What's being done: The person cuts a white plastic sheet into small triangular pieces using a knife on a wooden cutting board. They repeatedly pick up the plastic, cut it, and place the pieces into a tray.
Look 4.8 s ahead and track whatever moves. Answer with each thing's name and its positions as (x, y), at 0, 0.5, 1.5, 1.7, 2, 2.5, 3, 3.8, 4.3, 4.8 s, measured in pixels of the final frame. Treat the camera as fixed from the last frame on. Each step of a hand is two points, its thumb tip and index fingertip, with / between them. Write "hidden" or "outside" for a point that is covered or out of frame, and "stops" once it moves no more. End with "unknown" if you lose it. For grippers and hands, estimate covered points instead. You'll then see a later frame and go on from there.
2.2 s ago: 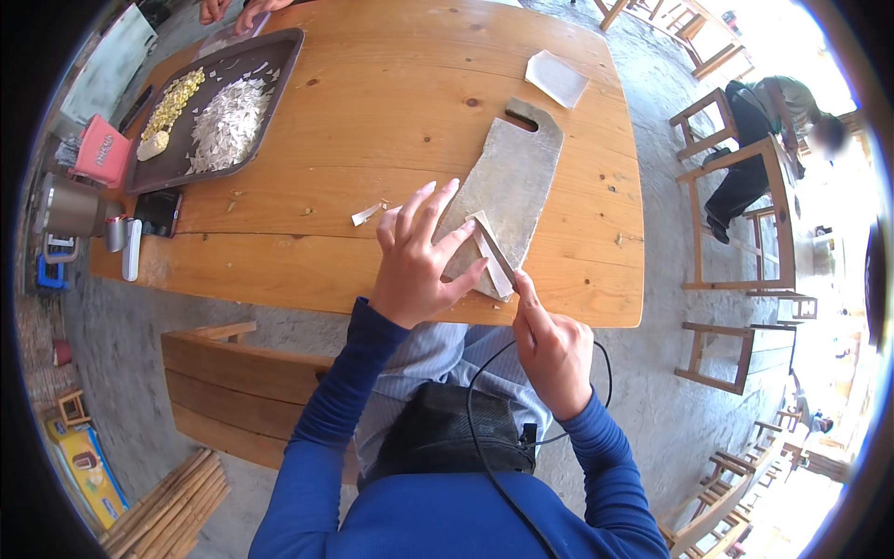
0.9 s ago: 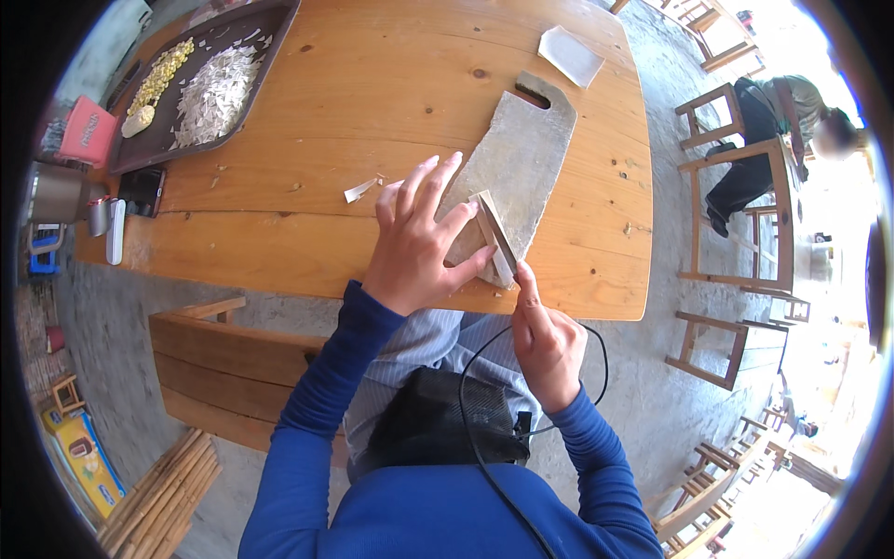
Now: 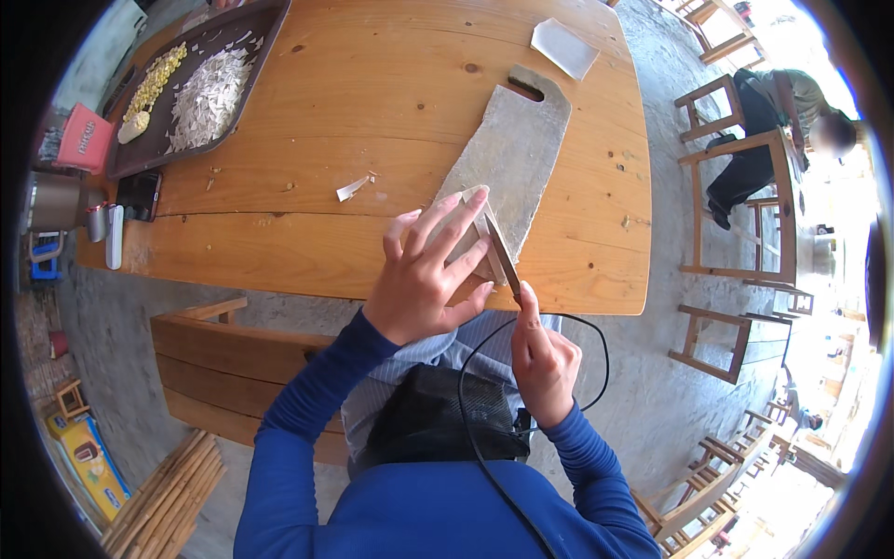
small knife with brown handle: (508, 266) (507, 264) (503, 263) (502, 264) (503, 261) (517, 300) (512, 279) (499, 231) (516, 234) (491, 218)
left hand: (482, 286)/(481, 249) (488, 318)/(488, 296) (486, 280)/(472, 230) (490, 279)/(473, 231) (489, 276)/(472, 229) (490, 278)/(476, 230) (493, 278)/(477, 228) (496, 279)/(477, 228) (487, 251)/(467, 201) (481, 244)/(459, 200)
right hand: (521, 329)/(525, 281) (520, 324)/(526, 278) (517, 326)/(521, 281) (515, 326)/(519, 282) (514, 325)/(518, 280) (531, 362)/(534, 319) (526, 346)/(530, 301) (516, 304)/(516, 247) (535, 288)/(537, 243) (504, 293)/(504, 232)

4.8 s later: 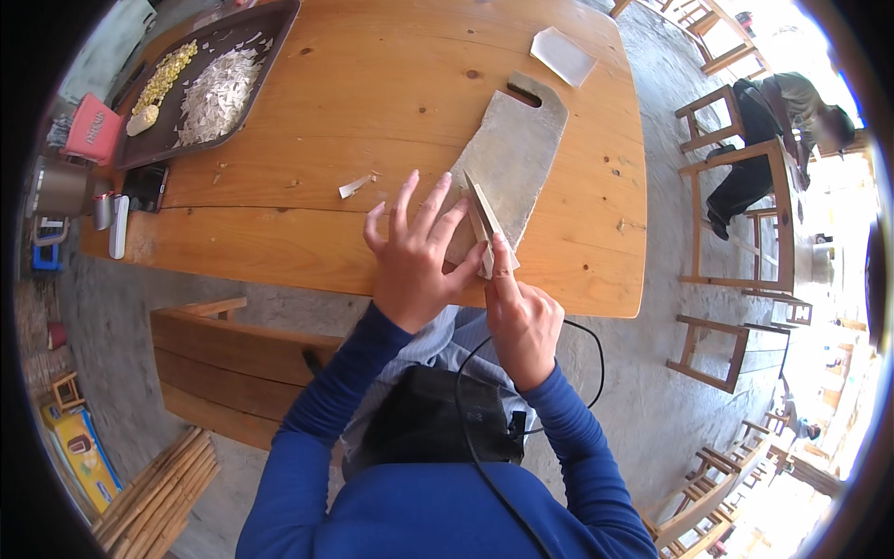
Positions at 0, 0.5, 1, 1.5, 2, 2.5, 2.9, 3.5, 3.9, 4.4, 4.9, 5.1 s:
small knife with brown handle: (489, 219) (483, 209) (528, 231) (499, 254) (521, 240) (512, 228) (514, 230) (509, 218) (528, 243) (511, 244) (505, 234) (512, 245)
white plastic strip: (499, 232) (499, 232) (499, 232) (499, 232) (492, 238) (492, 218) (493, 214) (496, 211) (492, 212) (487, 209) stops
narrow white plastic strip: (479, 233) (475, 231) (477, 240) (429, 178) (426, 148) stops
left hand: (479, 244)/(459, 201) (480, 242)/(461, 198) (494, 270)/(479, 220) (441, 221)/(431, 188) (482, 233)/(470, 202) (479, 236)/(477, 218) (479, 237)/(479, 222) (481, 233)/(479, 219) (478, 224)/(475, 213) (477, 213)/(477, 210) (473, 213)/(475, 210) (473, 218)/(466, 210)
right hand: (501, 293)/(501, 232) (499, 266)/(498, 223) (536, 279)/(547, 243) (507, 301)/(519, 265) (533, 288)/(542, 251) (527, 286)/(534, 241) (524, 291)/(535, 242) (514, 292)/(525, 236) (536, 298)/(550, 258) (526, 301)/(532, 256) (524, 298)/(522, 246) (529, 307)/(529, 258)

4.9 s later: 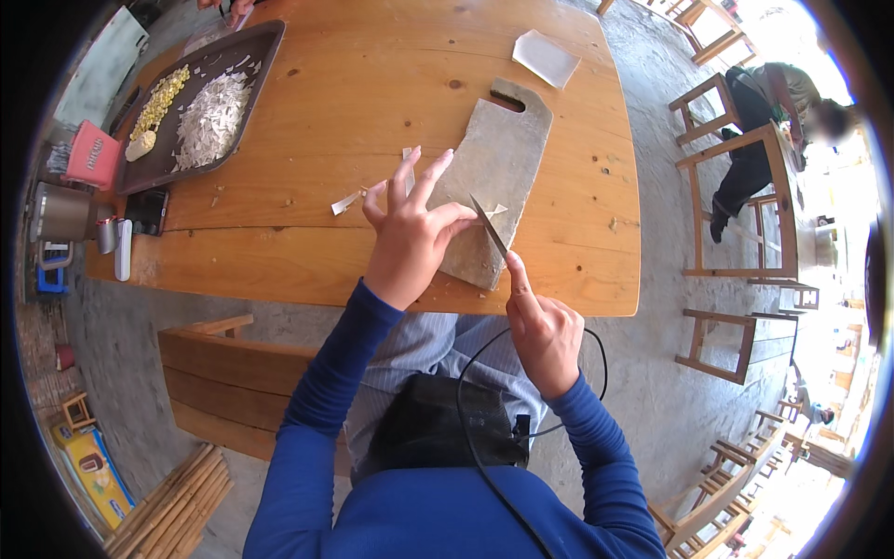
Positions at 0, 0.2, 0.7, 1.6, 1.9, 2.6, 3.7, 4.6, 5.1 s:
small knife with brown handle: (497, 240) (504, 251) (498, 243) (494, 252) (498, 255) (489, 264) (478, 245) (480, 255) (476, 253)
white plastic strip: (475, 218) (468, 219) (465, 226) (463, 230) (466, 238) (463, 238) stops
left hand: (465, 222)/(466, 218) (464, 226)/(457, 219) (464, 227)/(449, 229) (462, 238)/(448, 236) (454, 235)/(450, 234) (455, 235)/(445, 233) (454, 241)/(441, 241) stops
right hand: (521, 303)/(514, 252) (526, 311)/(522, 263) (513, 301)/(519, 256) (508, 311)/(519, 262) (518, 309)/(522, 267) (510, 323)/(507, 274) (492, 309)/(495, 260) (501, 310)/(503, 268) (495, 315)/(495, 268)

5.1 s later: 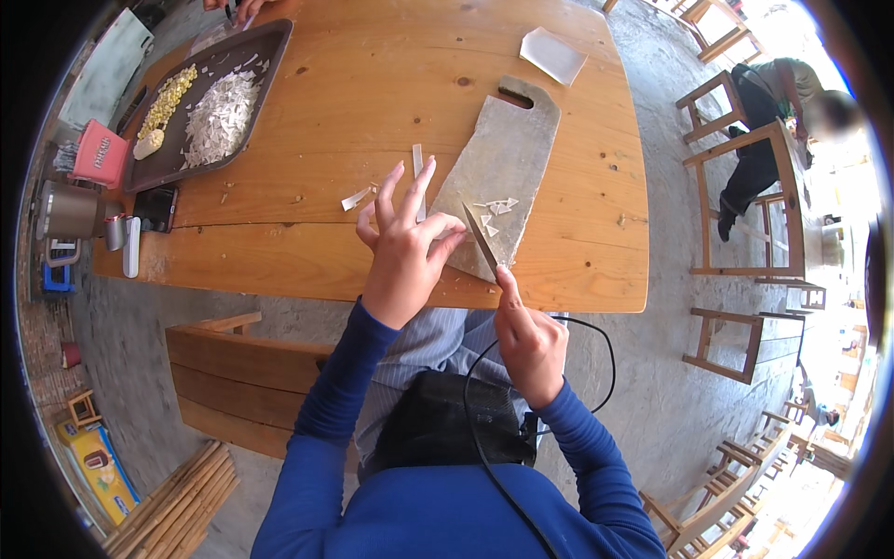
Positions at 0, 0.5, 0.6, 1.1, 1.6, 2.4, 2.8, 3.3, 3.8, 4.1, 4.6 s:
white plastic strip: (465, 232) (454, 233) (451, 237) (448, 243) (447, 244) (456, 246) (459, 238) (459, 235) (463, 235) (450, 236) (455, 235)
right hand: (503, 311)/(503, 264) (504, 302)/(509, 257) (505, 292)/(513, 249) (500, 306)/(500, 262) (499, 308)/(499, 262) (498, 308)/(496, 262) (508, 296)/(508, 257) (507, 312)/(503, 269) (495, 324)/(493, 276) (497, 293)/(501, 254) (506, 300)/(513, 258)

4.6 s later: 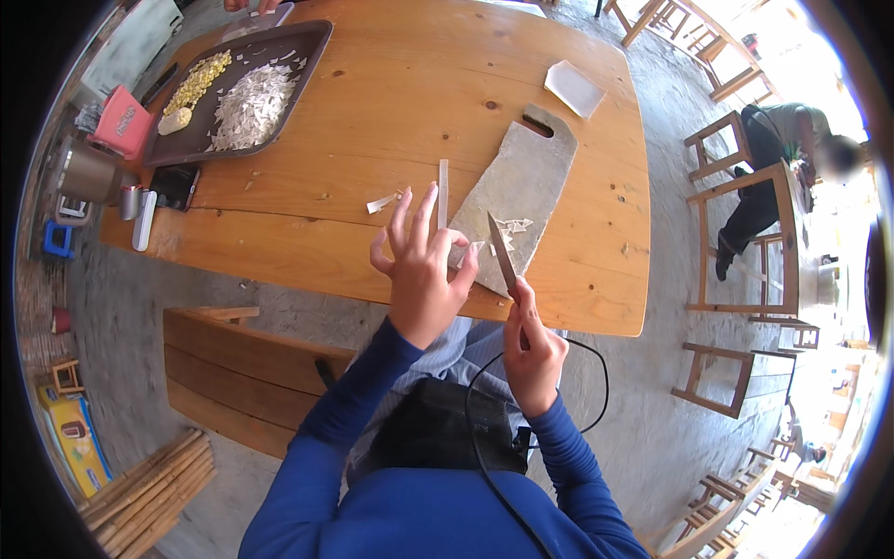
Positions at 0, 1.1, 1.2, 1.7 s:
small knife with brown handle: (504, 260) (484, 266) (478, 250) (503, 266)
right hand: (512, 315)/(523, 275) (496, 332)/(498, 281) (492, 319)/(494, 269) (509, 324)/(519, 283)

